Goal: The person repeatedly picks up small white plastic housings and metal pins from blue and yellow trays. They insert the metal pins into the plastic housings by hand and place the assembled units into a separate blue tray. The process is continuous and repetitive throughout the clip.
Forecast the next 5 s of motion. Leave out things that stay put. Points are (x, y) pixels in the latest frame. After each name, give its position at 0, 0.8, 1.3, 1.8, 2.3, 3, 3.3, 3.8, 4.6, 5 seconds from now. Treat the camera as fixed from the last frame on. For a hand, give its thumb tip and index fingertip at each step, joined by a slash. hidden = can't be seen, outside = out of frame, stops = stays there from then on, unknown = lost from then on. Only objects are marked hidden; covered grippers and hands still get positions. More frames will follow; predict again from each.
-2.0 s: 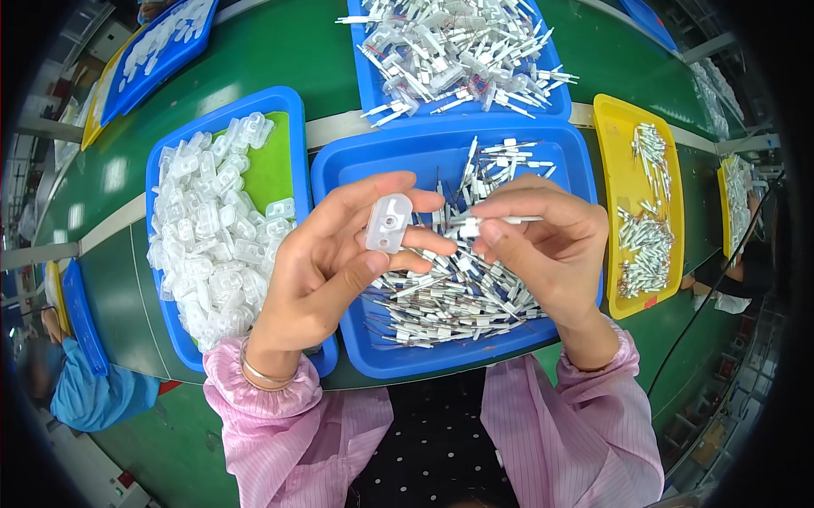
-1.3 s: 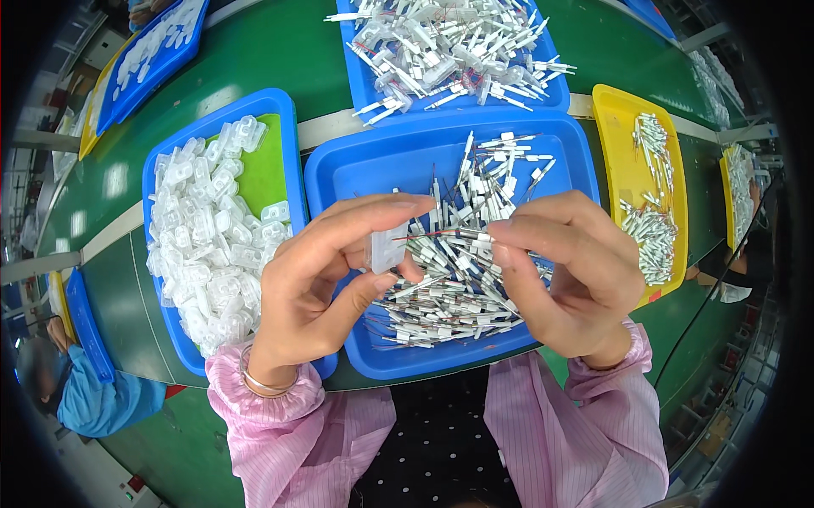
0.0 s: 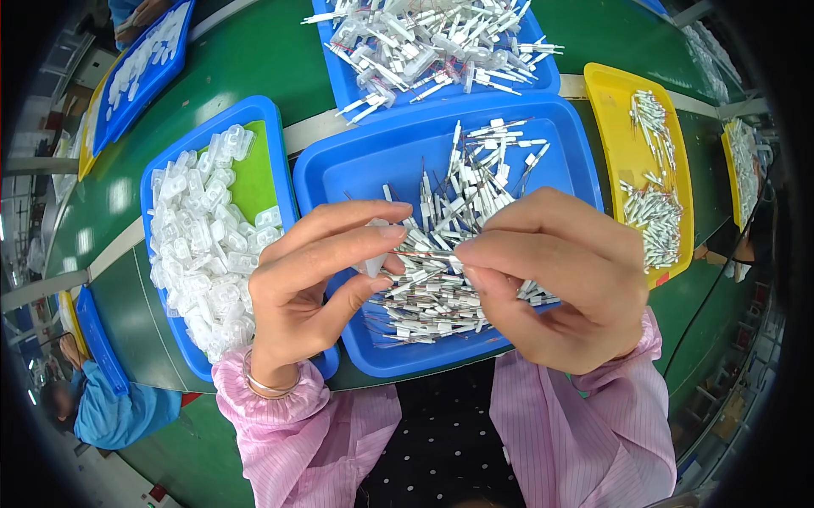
translucent plastic housing: (375, 249) (396, 247) (366, 214) (342, 199) (404, 230) (403, 217) (403, 211) (379, 229) (379, 240) (385, 237)
white wired metal pin: (444, 257) (417, 247) (412, 200) (385, 177) hidden hidden (435, 187) (422, 215) (430, 245) (438, 225)
thin white pin with red wire: hidden hidden hidden hidden (678, 167) (686, 187) (651, 196) (497, 242) (447, 283) (462, 229)
left hand: (391, 280)/(402, 229) (396, 269)/(395, 231) (358, 223)/(375, 204) (333, 202)/(347, 185) (414, 240)/(392, 224) (416, 244)/(425, 221) (404, 227)/(390, 192) (356, 236)/(372, 184) (354, 249)/(375, 193) (390, 267)/(379, 190)
right hand: (498, 268)/(475, 249) (439, 239)/(437, 237) (635, 162)/(639, 151) (646, 178)/(646, 172) (674, 162)/(663, 159) (677, 180)/(673, 173) (642, 193)/(642, 175) (496, 252)/(492, 229) (481, 294)/(463, 284) (458, 238)/(461, 224)

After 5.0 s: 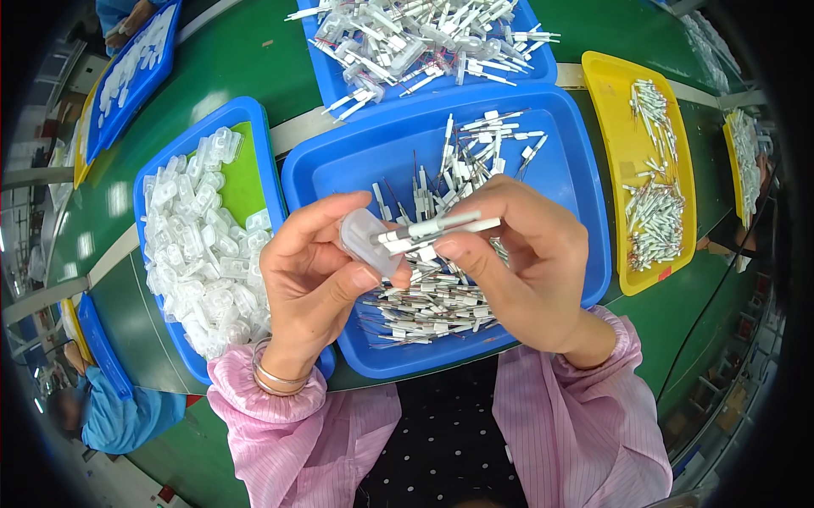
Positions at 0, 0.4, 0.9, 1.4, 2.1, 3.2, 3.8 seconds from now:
translucent plastic housing: (370, 243) (382, 241) (396, 233) hidden hidden hidden hidden
white wired metal pin: (426, 229) (437, 226) (443, 223) hidden hidden hidden hidden
translucent plastic housing: hidden hidden hidden hidden (282, 192) (339, 237) (347, 244)
left hand: (376, 274)/(363, 192) (385, 268)/(379, 216) (387, 260)/(380, 205) (205, 207)/(199, 196) (251, 193)/(275, 149) (307, 247)/(341, 181) (332, 258)/(352, 197)
right hand: (448, 242)/(450, 227) (434, 252)/(429, 241) (437, 251)/(437, 232) outside (405, 219)/(403, 217) (474, 267)/(458, 255) (493, 259)/(459, 244)

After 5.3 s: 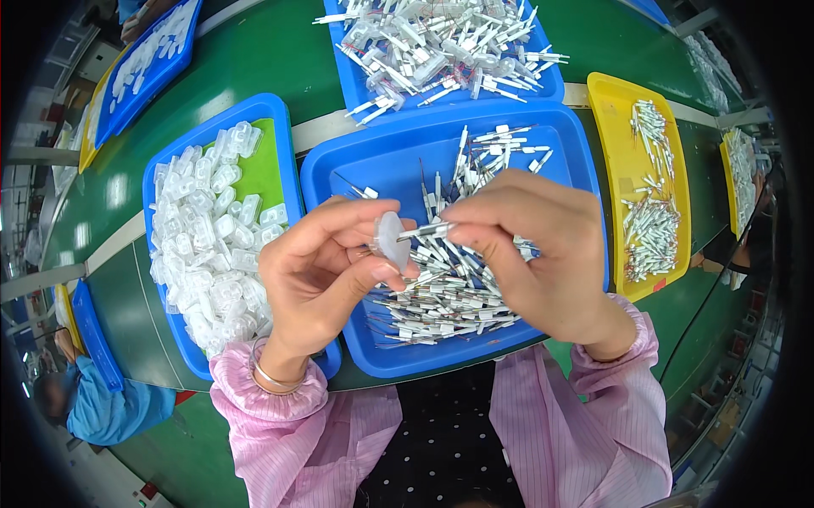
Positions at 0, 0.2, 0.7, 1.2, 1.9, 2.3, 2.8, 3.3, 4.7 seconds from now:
translucent plastic housing: (392, 241) (400, 251) (410, 252) (385, 220) (386, 230) (392, 237) (393, 237) (401, 240) hidden
white wired metal pin: (435, 230) (428, 247) (452, 255) (428, 213) (432, 235) (444, 246) (455, 244) (455, 237) hidden
thin white pin with red wire: hidden hidden hidden (654, 181) (509, 253) (506, 269) (465, 289) (474, 253) hidden
left hand: (391, 262)/(396, 209) (397, 271)/(401, 227) (406, 268)/(404, 230) (388, 233)/(381, 200) (380, 259)/(394, 183) (387, 270)/(400, 189) (395, 267)/(400, 191) (404, 269)/(406, 214) (261, 178)/(255, 168)
right hand: (472, 230)/(459, 218) (451, 245)/(443, 238) (493, 266)/(484, 229) (657, 177)/(659, 172) (523, 262)/(518, 235) (527, 275)/(524, 257) (497, 310)/(492, 298) (459, 265)/(465, 243) (411, 23)/(433, 15)

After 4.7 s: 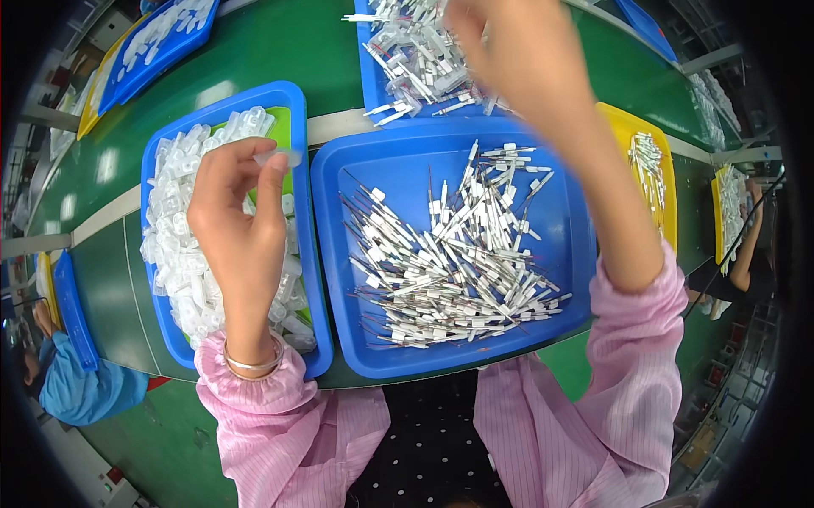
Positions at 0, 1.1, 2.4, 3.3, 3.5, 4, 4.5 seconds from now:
translucent plastic housing: (277, 159) (373, 202) (410, 235) (394, 219) (397, 225) (397, 214) (394, 221)
white wired metal pin: hidden (499, 242) (439, 236) (433, 222) (437, 227) (433, 212) (439, 223)
thin white pin with red wire: hidden hidden hidden (629, 146) (638, 140) (533, 253) (515, 253)
left hand: (281, 159)/(275, 148) (355, 220)/(372, 137) (414, 260)/(409, 214) (394, 235)/(393, 197) (396, 243)/(395, 200) (391, 240)/(404, 181) (391, 251)/(400, 191)
right hand: (454, 33)/(475, 29) (512, 247)/(514, 223) (463, 236)/(462, 228) (632, 150)/(639, 148) (635, 148)/(645, 145) (540, 259)/(531, 237) (507, 254)/(511, 251)

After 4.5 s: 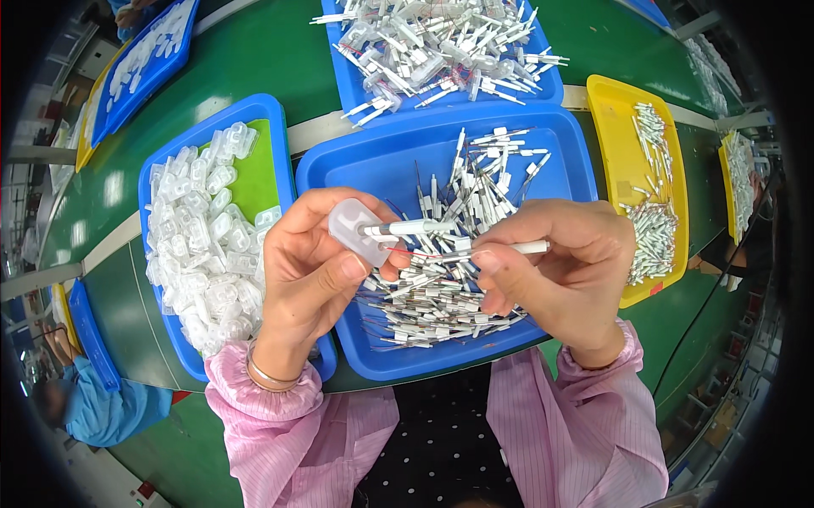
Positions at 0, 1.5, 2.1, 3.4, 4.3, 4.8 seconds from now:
translucent plastic housing: (360, 232) (381, 244) (439, 105) hidden hidden hidden
white wired metal pin: (407, 229) (447, 244) (478, 67) hidden hidden hidden
thin white pin with red wire: (490, 251) (455, 267) (497, 81) hidden hidden hidden
translucent plastic housing: hidden hidden hidden (344, 215) (373, 237) (380, 245)
white wired metal pin: hidden hidden hidden (474, 195) (456, 240) (446, 244)
left hand: (359, 264)/(365, 201) (392, 275)/(383, 223) (224, 177)/(218, 154) (303, 212)/(351, 176) (362, 273)/(368, 178) (375, 274)/(380, 192)
right hand: (481, 254)/(486, 251) (422, 269)/(427, 246) (471, 96)/(483, 106) (480, 204)/(481, 192) (488, 255)/(497, 229) (471, 266)/(459, 248)

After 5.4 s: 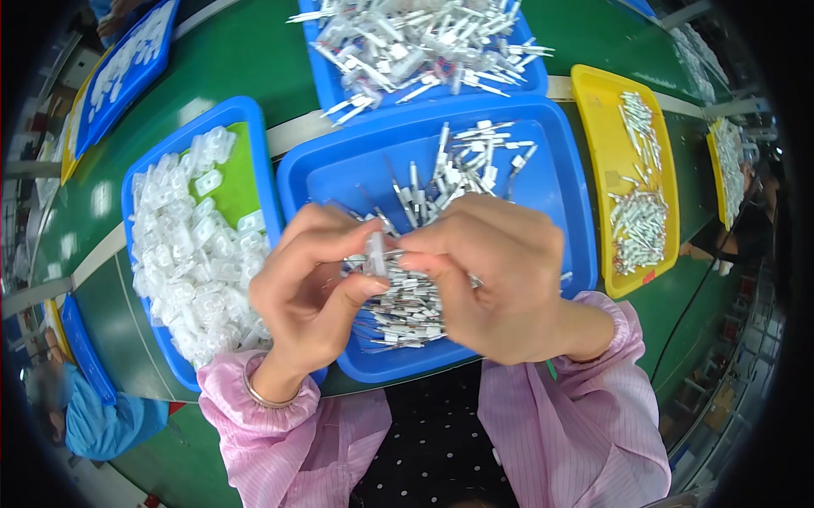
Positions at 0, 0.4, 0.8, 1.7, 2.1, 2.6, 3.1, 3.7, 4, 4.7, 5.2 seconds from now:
translucent plastic housing: (376, 254) (376, 258) (363, 225) (372, 236) (381, 240) (385, 251) (384, 246) (402, 238) (432, 15) hidden hidden
white wired metal pin: (397, 253) (421, 269) (409, 226) (419, 236) (435, 247) (446, 258) (448, 248) (460, 230) outside hidden hidden
thin white pin with red wire: hidden hidden (625, 168) (449, 253) (453, 281) (459, 265) (458, 265) (465, 255) hidden hidden hidden
translucent plastic housing: (209, 182) (209, 182) (209, 182) (209, 182) (209, 182) (209, 182) (209, 182) (209, 182) (219, 176) (253, 160) (287, 179)
left hand: (384, 283)/(373, 232) (374, 275)/(370, 225) (360, 241)/(358, 199) (360, 251)/(378, 192) (374, 258)/(382, 197) (385, 276)/(396, 213) (381, 270)/(390, 234) (383, 244)/(382, 197) (204, 198)/(205, 169) (236, 169)/(240, 173) (255, 184)/(289, 147)
right hand: (420, 252)/(415, 251) (466, 285)/(461, 258) (636, 175)/(634, 170) (486, 258)/(485, 245) (492, 295)/(481, 284) (452, 279)/(453, 251) (433, 269)/(437, 253) (450, 249)/(447, 234) (460, 4)/(467, 11) (429, 199)/(424, 192) (410, 195)/(415, 187)

